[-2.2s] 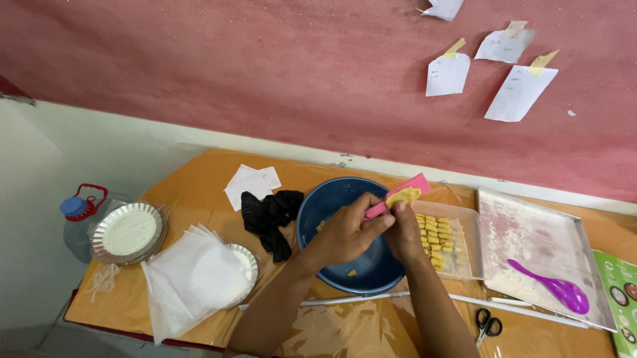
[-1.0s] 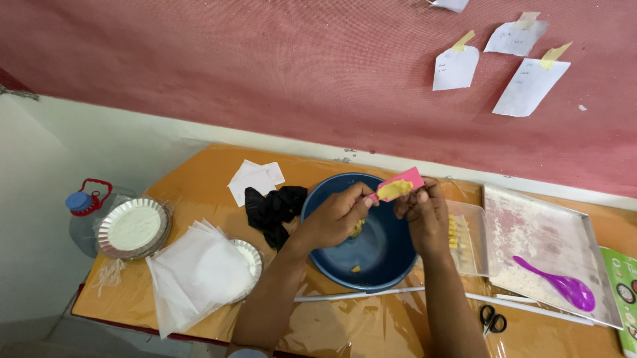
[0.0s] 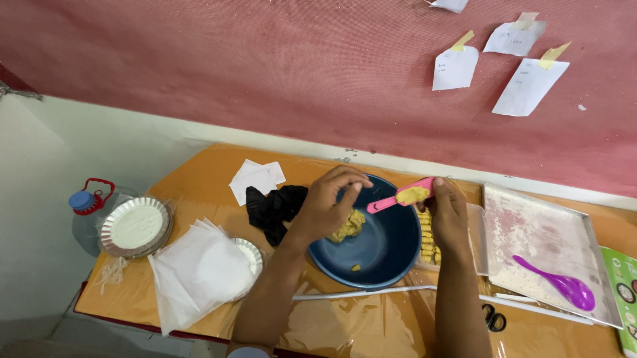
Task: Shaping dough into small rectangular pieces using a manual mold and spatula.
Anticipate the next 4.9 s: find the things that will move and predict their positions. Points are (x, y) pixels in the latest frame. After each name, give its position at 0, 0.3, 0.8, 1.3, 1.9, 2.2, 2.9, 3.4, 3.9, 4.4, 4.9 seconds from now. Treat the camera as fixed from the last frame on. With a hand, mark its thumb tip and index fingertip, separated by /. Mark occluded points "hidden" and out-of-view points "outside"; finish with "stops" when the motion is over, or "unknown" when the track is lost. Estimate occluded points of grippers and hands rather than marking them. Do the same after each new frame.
pink plastic mold filled with yellow dough: (406, 195) (414, 192) (397, 203) (399, 197) (401, 201) (397, 202) (396, 201) (392, 203) (391, 203) (391, 197) (392, 196)
left hand: (361, 183)/(371, 183) (347, 187)/(351, 184) (382, 222)/(376, 218) (377, 213)/(371, 212) (377, 216)/(373, 219) (374, 216)/(371, 218) (374, 217)/(376, 216) (372, 219)/(376, 216) (375, 217)/(371, 220) (374, 214)/(365, 222) (374, 216)/(366, 220)
right hand: (439, 180)/(422, 191) (448, 177)/(430, 191) (419, 183)/(403, 195) (394, 192)/(399, 189) (399, 193)/(401, 195) (401, 191)/(398, 197) (405, 195)/(399, 191) (406, 191)/(398, 193) (410, 191)/(406, 194) (386, 198)/(383, 222) (373, 201)/(371, 214)

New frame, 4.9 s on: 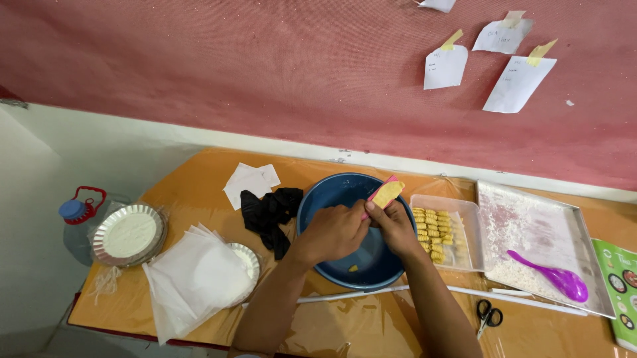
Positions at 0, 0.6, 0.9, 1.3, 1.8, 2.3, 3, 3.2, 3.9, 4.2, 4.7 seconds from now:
right hand: (366, 200)/(364, 214) (367, 202)/(366, 218) (370, 200)/(371, 218) (371, 201)/(370, 216) (372, 201)/(372, 210) (377, 202)/(374, 211) (389, 202)/(381, 215) (381, 201)/(382, 223) (385, 200)/(384, 213) (388, 195)/(382, 206) (392, 193)/(388, 207)

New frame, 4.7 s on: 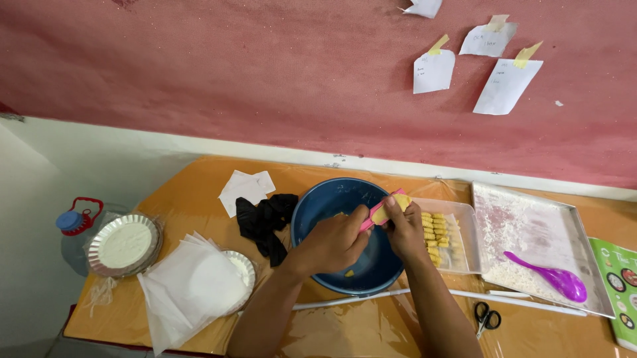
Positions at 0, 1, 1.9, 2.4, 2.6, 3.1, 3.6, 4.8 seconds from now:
pink plastic mold filled with yellow dough: (386, 209) (380, 210) (379, 215) (377, 219) (377, 218) (376, 220) (354, 193) (372, 212)
left hand: (368, 231)/(367, 228) (356, 229)/(361, 226) (357, 234)/(364, 229) (354, 236)/(366, 229) (352, 234)/(365, 226) (347, 236)/(365, 232) (335, 214)/(337, 217) (349, 231)/(353, 232)
right hand: (388, 198)/(384, 212) (397, 204)/(395, 197) (402, 194)/(399, 211) (400, 200)/(401, 217) (401, 199)/(402, 218) (403, 198)/(396, 222) (348, 223)/(359, 217) (395, 202)/(387, 223)

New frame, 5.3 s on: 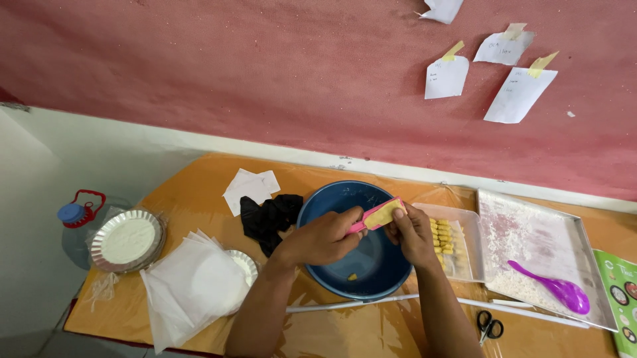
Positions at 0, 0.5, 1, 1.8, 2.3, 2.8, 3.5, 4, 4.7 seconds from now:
pink plastic mold filled with yellow dough: (378, 215) (383, 220) (384, 222) (387, 220) (394, 222) (390, 221) (387, 219) (390, 219) (390, 212)
left hand: (355, 234)/(364, 235) (361, 237)/(375, 230) (364, 238)/(377, 229) (364, 240)/(376, 231) (374, 243)/(377, 236) (373, 245)/(373, 244) (372, 243)/(365, 243) (374, 239)/(362, 249) (375, 232)/(364, 245)
right hand: (400, 209)/(393, 227) (399, 207)/(388, 219) (404, 203)/(389, 221) (414, 207)/(389, 222) (394, 206)/(393, 223) (390, 210)/(383, 231) (379, 211)/(379, 226) (388, 214)/(382, 234) (381, 210)/(380, 236)

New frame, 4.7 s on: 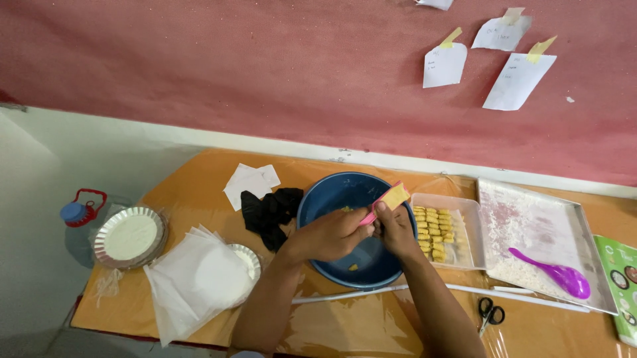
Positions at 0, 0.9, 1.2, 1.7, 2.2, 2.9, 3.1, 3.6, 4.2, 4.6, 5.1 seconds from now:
pink plastic mold filled with yellow dough: (388, 202) (385, 204) (385, 206) (382, 207) (381, 210) (379, 212) (380, 210) (380, 207) (381, 207) (379, 208) (380, 215)
left hand: (374, 222)/(363, 234) (367, 227)/(361, 235) (367, 227)/(358, 237) (362, 229)/(363, 235) (359, 233)/(362, 234) (357, 233)/(367, 229) (355, 231)/(368, 223) (358, 229)/(364, 228) (360, 229)/(357, 236) (358, 230)/(365, 229) (364, 231)/(343, 243)
right hand: (380, 201)/(380, 226) (394, 208)/(382, 220) (401, 196)/(392, 209) (402, 195)/(395, 210) (403, 199)/(395, 214) (395, 197)/(393, 206) (396, 194)/(391, 205) (403, 196)/(382, 197) (405, 202)/(385, 196) (403, 193)/(389, 198) (405, 198)/(403, 210)

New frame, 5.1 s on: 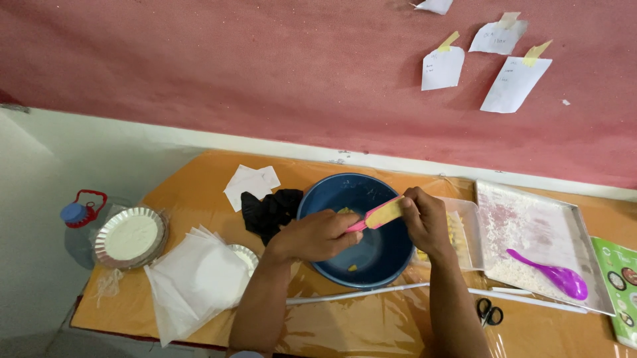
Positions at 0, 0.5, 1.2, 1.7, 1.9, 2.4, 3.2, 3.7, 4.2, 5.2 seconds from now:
pink plastic mold filled with yellow dough: (380, 214) (383, 216) (381, 223) (382, 224) (378, 211) (361, 174) (360, 175) (384, 199) stops
left hand: (364, 230)/(344, 241) (361, 227)/(349, 241) (359, 224)/(348, 243) (358, 227)/(345, 245) (352, 220)/(361, 233) (341, 188)/(346, 206) (341, 196)/(342, 213) (357, 225)/(369, 224) stops
right hand: (405, 197)/(403, 210) (412, 197)/(409, 216) (414, 207)/(405, 222) (415, 203)/(401, 226) (408, 191)/(400, 216) (344, 229)/(356, 235) (352, 222)/(353, 217) (363, 212)/(428, 168) (376, 212)/(419, 161) (367, 210)/(396, 163)

